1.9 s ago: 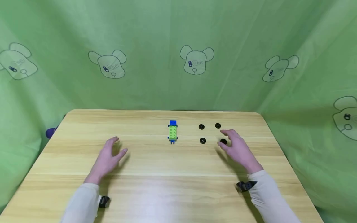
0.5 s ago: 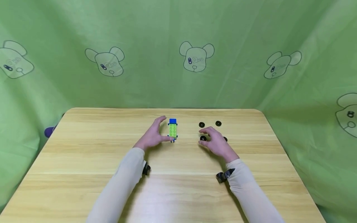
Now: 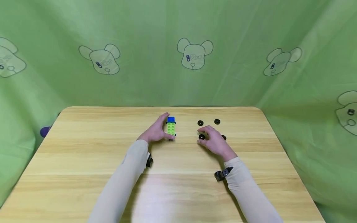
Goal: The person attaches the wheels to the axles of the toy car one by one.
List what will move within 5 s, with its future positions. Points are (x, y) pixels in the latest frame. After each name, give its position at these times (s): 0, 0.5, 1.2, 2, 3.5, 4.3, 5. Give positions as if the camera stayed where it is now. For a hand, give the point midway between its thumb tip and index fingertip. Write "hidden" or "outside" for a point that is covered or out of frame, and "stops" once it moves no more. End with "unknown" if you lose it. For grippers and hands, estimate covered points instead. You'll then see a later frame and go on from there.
black toy wheel: (201, 137) (202, 137) (202, 137) (202, 137) (193, 134) (188, 136) (185, 137)
left hand: (181, 125) (182, 125) (182, 125) (182, 124) (181, 131) (181, 132) (184, 130)
right hand: (206, 135) (208, 136) (208, 137) (209, 137) (200, 134) (195, 136) (192, 137)

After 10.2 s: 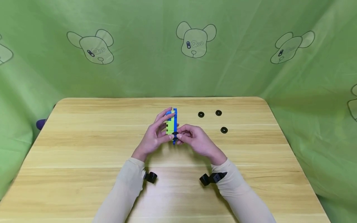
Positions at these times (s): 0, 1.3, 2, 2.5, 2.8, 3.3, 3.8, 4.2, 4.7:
blue and green toy car: (172, 125) (171, 126) (171, 130) (169, 130) stops
black toy wheel: (175, 136) (175, 138) (174, 141) (173, 141) stops
right hand: (185, 135) (185, 137) (194, 134) (228, 124) (234, 126) (232, 128) stops

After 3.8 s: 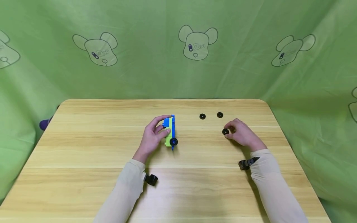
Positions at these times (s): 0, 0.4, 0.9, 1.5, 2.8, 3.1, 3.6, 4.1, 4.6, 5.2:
black toy wheel: (225, 131) (226, 132) (226, 131) (214, 126) (192, 126) (187, 125) (182, 125) (178, 124) stops
right hand: (233, 132) (234, 131) (233, 130) (222, 126) (200, 126) (195, 126) (190, 126) (186, 125) stops

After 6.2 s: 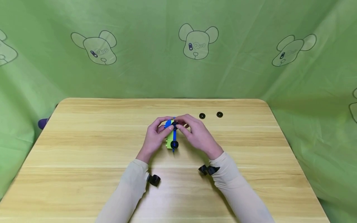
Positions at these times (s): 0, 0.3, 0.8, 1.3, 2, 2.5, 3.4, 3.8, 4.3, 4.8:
black toy wheel: (175, 144) (175, 144) (175, 144) (175, 145) (175, 145) (175, 145) (177, 145) (177, 143) (178, 140) (176, 131)
black toy wheel: (175, 125) (175, 125) (175, 124) (175, 125) (175, 126) (176, 126) (177, 125) (176, 123) (173, 120) (166, 115)
left hand: (181, 122) (181, 121) (180, 121) (181, 122) (182, 122) (182, 122) (181, 125) (181, 124) (178, 122) (172, 120)
right hand: (185, 123) (186, 124) (185, 123) (185, 124) (185, 124) (185, 124) (188, 123) (188, 123) (187, 127) (185, 133)

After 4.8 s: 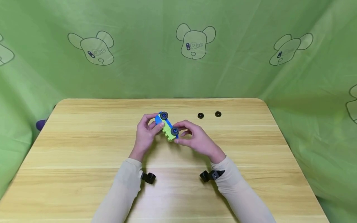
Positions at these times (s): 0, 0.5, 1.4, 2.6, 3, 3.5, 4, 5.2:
blue and green toy car: (167, 127) (168, 126) (171, 126) (172, 126) (172, 132) (171, 133) (170, 134) (167, 133)
black toy wheel: (175, 131) (175, 127) (178, 120) (179, 118) (178, 119) (177, 122) (176, 124) (172, 123)
black toy wheel: (164, 115) (163, 116) (167, 116) (162, 127) (168, 134) (174, 142) (176, 142) (172, 140)
left hand: (170, 120) (170, 120) (176, 118) (181, 127) (180, 129) (179, 126) (178, 129) (175, 127)
right hand: (183, 133) (183, 130) (186, 122) (190, 118) (188, 118) (187, 119) (186, 121) (210, 114)

